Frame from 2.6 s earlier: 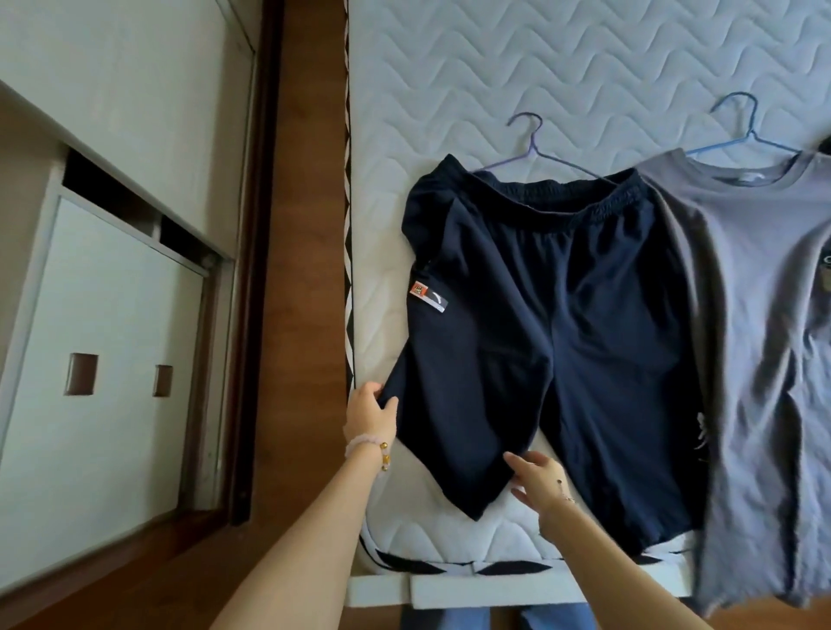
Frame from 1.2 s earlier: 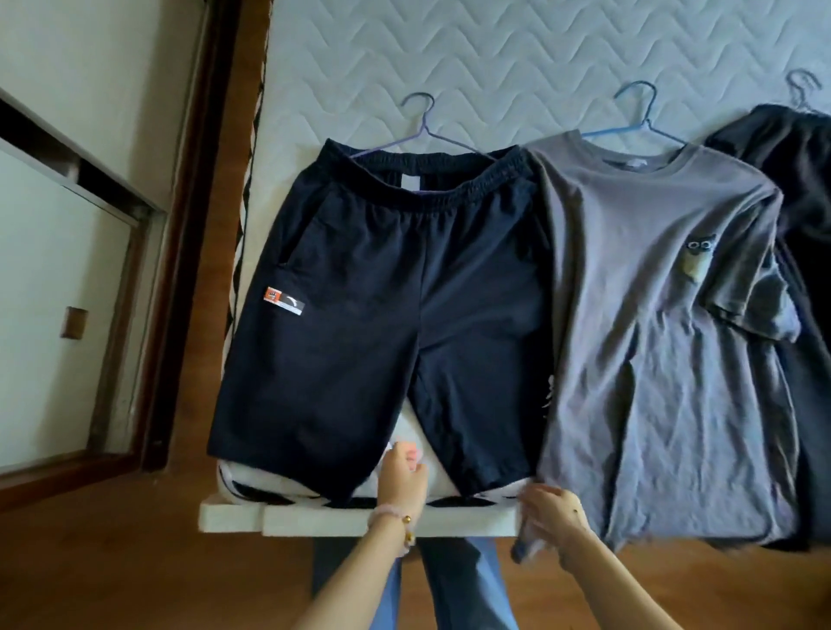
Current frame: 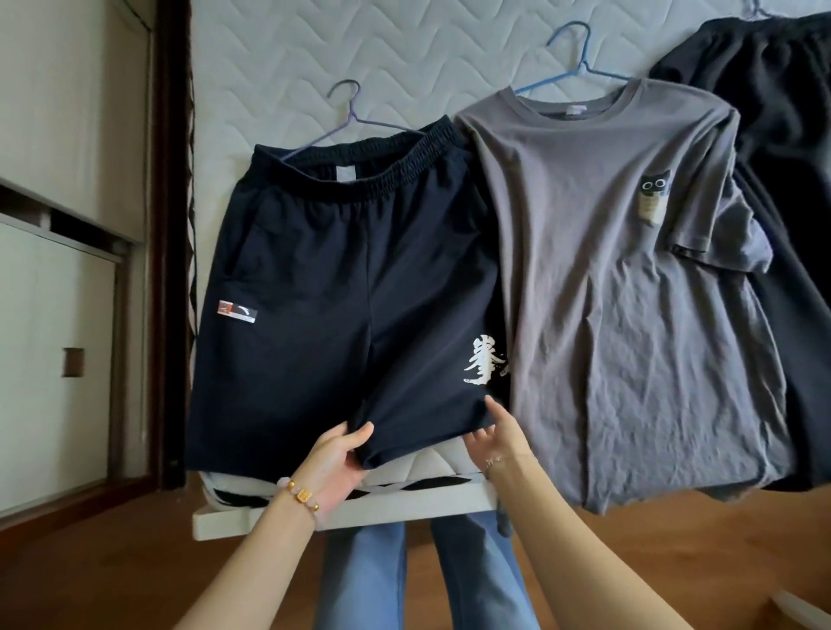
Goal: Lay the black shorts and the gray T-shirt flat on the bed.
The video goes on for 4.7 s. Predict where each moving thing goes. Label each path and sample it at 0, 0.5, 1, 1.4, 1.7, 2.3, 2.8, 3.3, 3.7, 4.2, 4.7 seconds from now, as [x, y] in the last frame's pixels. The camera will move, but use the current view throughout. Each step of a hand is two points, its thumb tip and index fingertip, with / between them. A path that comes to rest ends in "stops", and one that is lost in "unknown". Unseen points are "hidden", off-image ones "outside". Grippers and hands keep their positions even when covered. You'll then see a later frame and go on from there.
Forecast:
black shorts on a hanger: [357, 292] [355, 297] [368, 313] stops
gray cat-print T-shirt on a hanger: [623, 286] [623, 286] [623, 286] [623, 286] [623, 286] [623, 286] [604, 296] [631, 298] [668, 311] [675, 308] [683, 303]
left hand: [376, 425]/[389, 410] [349, 422]/[366, 408] [433, 498]/[422, 485] [389, 477]/[387, 467] [403, 459]/[412, 455] [491, 437]/[498, 432] [533, 489]/[500, 491] [546, 474]/[555, 495] [626, 482]/[609, 474] [601, 442]/[580, 443] [678, 419]/[670, 433]
right hand: [473, 398]/[468, 400] [494, 349]/[497, 342] [548, 442]/[556, 447] [568, 430]/[573, 430] [573, 454]/[580, 441] [731, 430]/[727, 410] [753, 410]/[758, 402] [826, 385]/outside outside outside outside

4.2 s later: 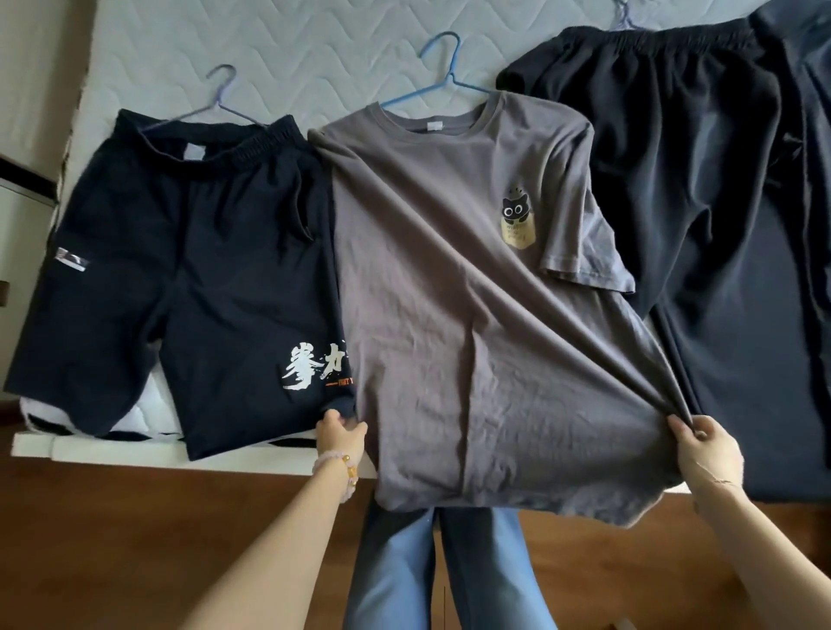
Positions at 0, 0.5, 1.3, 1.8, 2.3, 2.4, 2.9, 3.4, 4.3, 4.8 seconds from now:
gray cat-print T-shirt on a hanger: [480, 312] [485, 308] [463, 307] [456, 314] [447, 320] [443, 321] [446, 293] [440, 294] [446, 290] [451, 287]
left hand: [363, 426]/[349, 425] [421, 413]/[415, 426] [334, 440]/[327, 432] [308, 524]/[299, 517] [251, 508]/[233, 531] [242, 514]/[219, 538] [344, 342]/[342, 329] [401, 362]/[405, 331] [391, 375]/[404, 341] [331, 210]/[308, 196]
right hand: [671, 418]/[674, 434] [684, 410]/[685, 418] [643, 434]/[664, 464] [578, 514]/[586, 510] [620, 517]/[621, 540] [608, 523]/[613, 541] [608, 359]/[613, 350] [546, 261]/[575, 266] [690, 181]/[698, 161] [485, 291]/[491, 250]

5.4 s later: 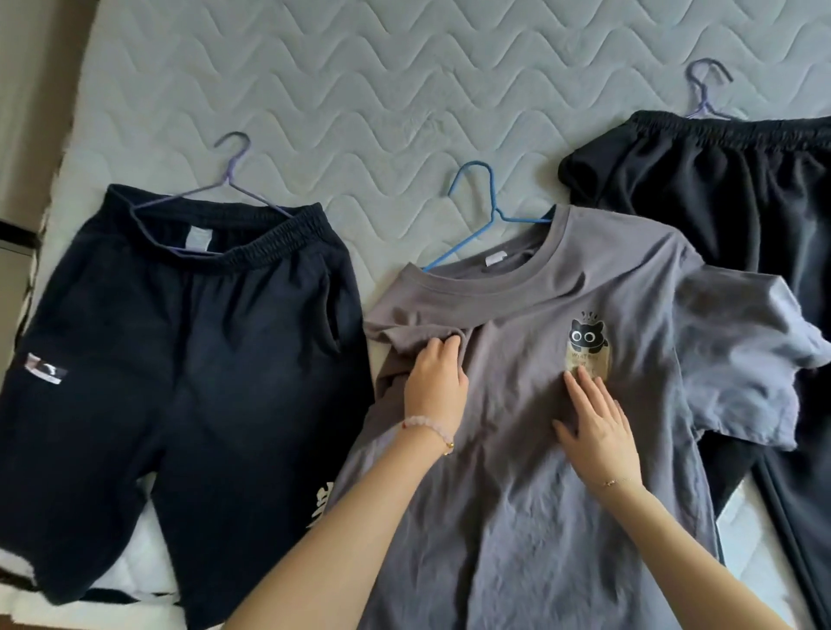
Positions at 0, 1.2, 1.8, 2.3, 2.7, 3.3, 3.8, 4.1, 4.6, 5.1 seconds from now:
gray cat-print T-shirt on a hanger: [539, 435] [512, 420] [496, 419] [486, 422] [477, 418] [480, 406] [490, 411] [484, 424] [478, 433] [478, 433]
left hand: [456, 367]/[454, 336] [398, 278]/[396, 251] [284, 321]/[313, 294] [293, 296]/[292, 294] [263, 313]/[254, 305] [194, 289]/[187, 275] [214, 338]/[223, 333] [221, 367]/[226, 361] [234, 404]/[216, 375] [523, 531]/[543, 536]
right hand: [558, 428]/[568, 377] [562, 419]/[568, 370] [565, 421]/[568, 376] [375, 297]/[354, 251] [325, 267]/[324, 271] [346, 240]/[347, 234] [383, 259]/[371, 229] [426, 338]/[418, 313] [518, 460]/[506, 426] [807, 577]/[790, 562]

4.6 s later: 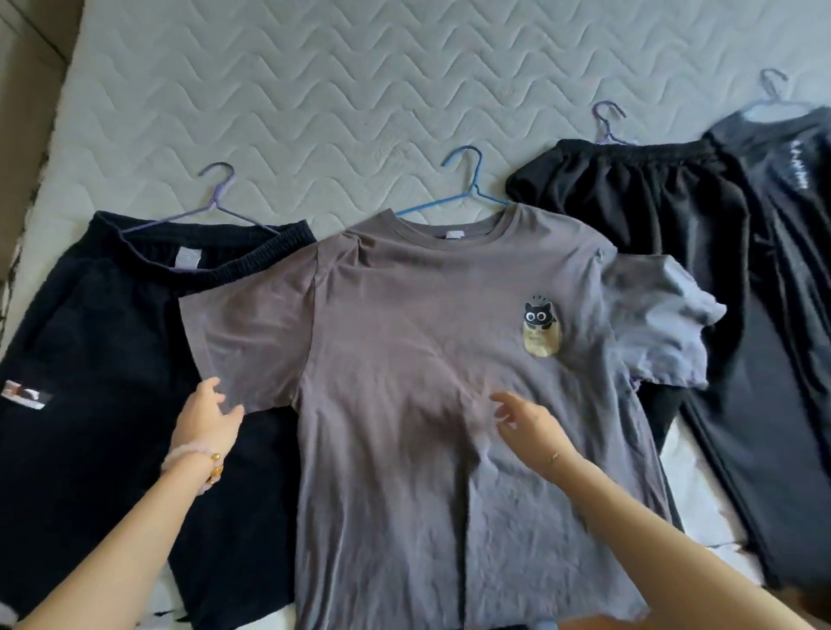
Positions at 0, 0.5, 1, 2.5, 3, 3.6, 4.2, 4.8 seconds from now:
black long pants on a hanger: [695, 260] [695, 260] [695, 260] [712, 378] [713, 374] [688, 377] [673, 364] [659, 372]
left hand: [237, 404]/[215, 380] [512, 480]/[529, 477] [679, 550]/[678, 514] [707, 546]/[695, 534] [706, 544]/[655, 539] [687, 580]/[671, 559] [692, 535]/[666, 528] outside
right hand: [500, 422]/[486, 398] [730, 479]/[716, 469] [717, 502]/[698, 487] [706, 514]/[687, 503] [748, 572]/[732, 568] [807, 541]/[792, 555] outside/[828, 583] outside

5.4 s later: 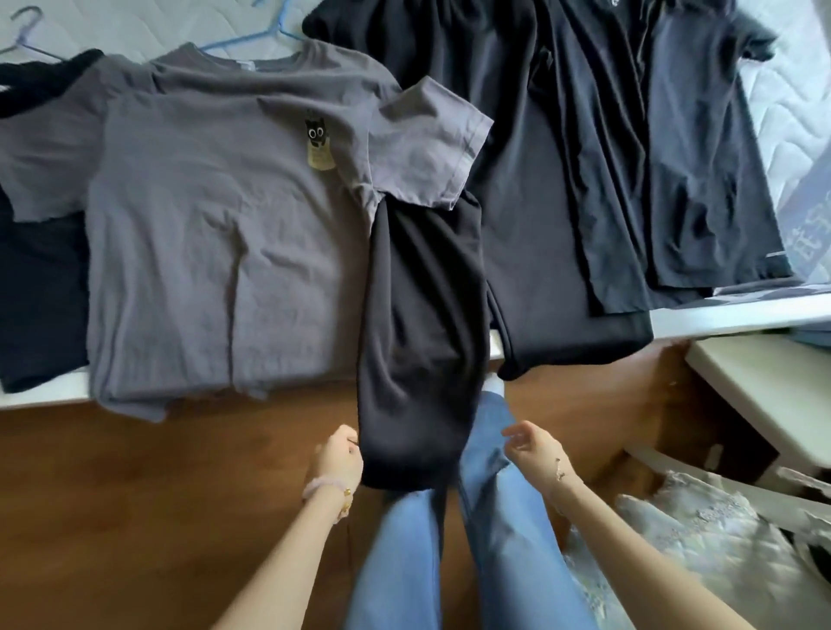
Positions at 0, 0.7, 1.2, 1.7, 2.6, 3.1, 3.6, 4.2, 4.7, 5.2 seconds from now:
black long pants on a hanger: [493, 214] [493, 214] [488, 190] [485, 164] [478, 162] hidden hidden [478, 122] stops
left hand: [347, 449]/[358, 446] [384, 289]/[362, 272] [355, 275]/[350, 287] [360, 240]/[348, 231] [330, 13]/[307, 16] unknown
right hand: [510, 446]/[499, 436] [497, 279]/[492, 269] [492, 241]/[494, 238] [508, 148]/[511, 136] outside unknown

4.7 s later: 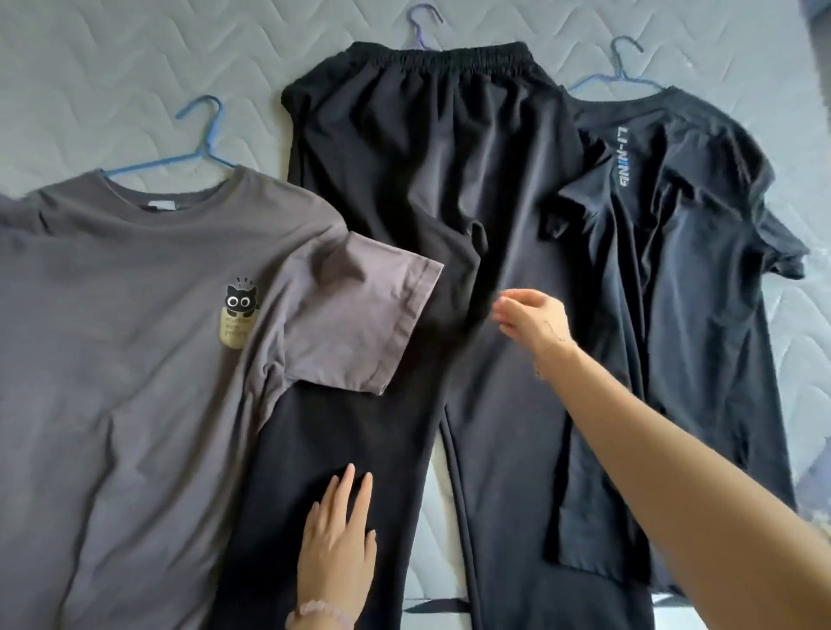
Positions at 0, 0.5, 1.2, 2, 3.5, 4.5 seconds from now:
black Li-Ning T-shirt on a hanger: [675, 325] [675, 325] [592, 323] [677, 356] [648, 386] [670, 381]
left hand: [376, 572]/[369, 489] [516, 493]/[514, 464] [579, 505]/[528, 491] [599, 544]/[591, 554] [571, 263]/[547, 274] [539, 215]/[568, 220]
right hand: [500, 303]/[497, 297] [734, 458]/[743, 445] [777, 490]/[775, 496] outside outside outside

